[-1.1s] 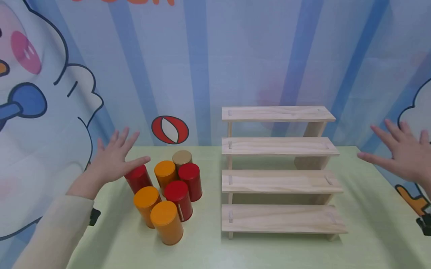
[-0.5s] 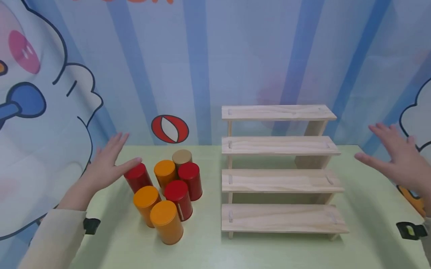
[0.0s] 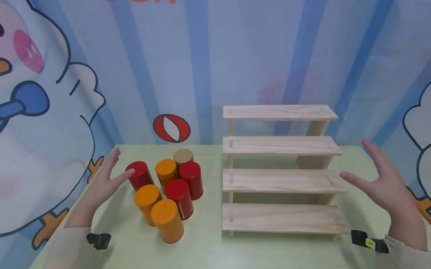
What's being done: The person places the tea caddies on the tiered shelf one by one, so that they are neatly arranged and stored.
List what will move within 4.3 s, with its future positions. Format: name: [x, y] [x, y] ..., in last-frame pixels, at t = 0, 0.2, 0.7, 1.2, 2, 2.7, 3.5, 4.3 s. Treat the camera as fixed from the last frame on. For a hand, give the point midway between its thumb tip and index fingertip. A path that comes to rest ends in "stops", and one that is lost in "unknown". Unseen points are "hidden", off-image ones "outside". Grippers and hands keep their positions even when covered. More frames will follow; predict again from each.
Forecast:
red tea caddy: [141, 176] [141, 176] [141, 176] [141, 176] [140, 176] [134, 172] [129, 146] [176, 128]
left hand: [133, 156] [135, 160] [139, 166] [143, 169] [146, 170] [140, 164] [137, 139] [180, 121]
right hand: [342, 153] [341, 157] [329, 167] [319, 173] stops

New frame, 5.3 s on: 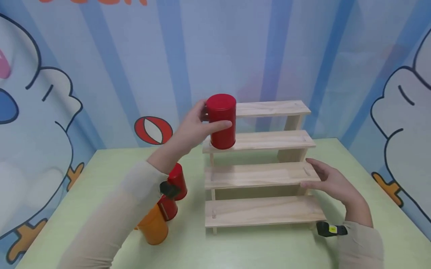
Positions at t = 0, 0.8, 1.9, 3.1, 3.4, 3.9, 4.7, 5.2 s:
red tea caddy: [222, 122] [262, 119] [281, 122] stops
left hand: [223, 115] [261, 113] [279, 115] [278, 115] [269, 112] [254, 112] [202, 133] [157, 154]

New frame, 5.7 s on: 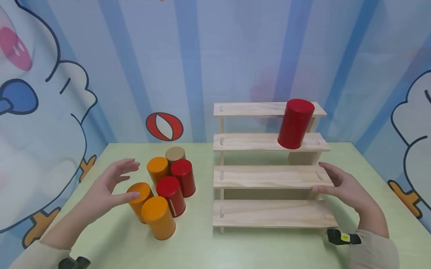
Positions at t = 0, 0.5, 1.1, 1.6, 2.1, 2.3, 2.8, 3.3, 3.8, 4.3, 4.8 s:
orange tea caddy: [141, 200] [141, 200] [141, 200] [141, 199] [141, 200] [140, 197] [132, 183] [134, 160] [162, 141] [201, 133] [230, 130]
left hand: [145, 172] [142, 181] [145, 186] [147, 189] [147, 189] [146, 186] [136, 171] [137, 147] [162, 128] [200, 121] [227, 117]

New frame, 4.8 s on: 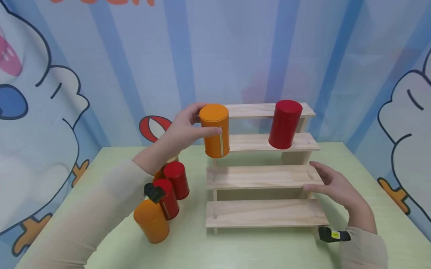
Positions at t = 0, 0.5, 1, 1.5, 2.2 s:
orange tea caddy: [215, 131] [231, 128] [241, 126] [245, 125] [247, 125]
left hand: [217, 119] [233, 117] [242, 114] [246, 114] [247, 113]

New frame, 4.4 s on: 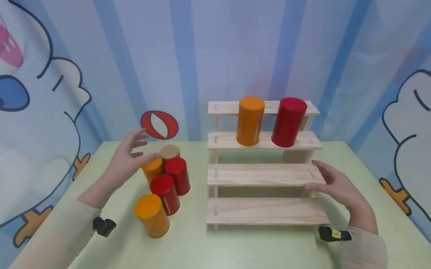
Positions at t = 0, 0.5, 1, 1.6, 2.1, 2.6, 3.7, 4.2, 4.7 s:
orange tea caddy: [152, 170] [152, 170] [152, 170] [153, 168] [153, 168] [150, 169] [131, 144] [144, 141] [161, 142]
left hand: [158, 140] [154, 152] [156, 158] [157, 161] [158, 161] [155, 159] [137, 131] [149, 128] [166, 130]

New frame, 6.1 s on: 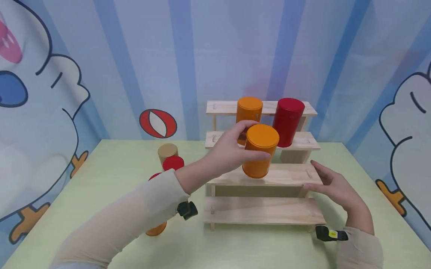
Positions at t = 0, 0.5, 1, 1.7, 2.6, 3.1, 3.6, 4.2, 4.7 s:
orange tea caddy: [260, 151] [280, 155] [291, 158] [294, 160] stops
left hand: [261, 140] [280, 143] [290, 144] [292, 146] [278, 149] [238, 140] [185, 133] [165, 135] [163, 143]

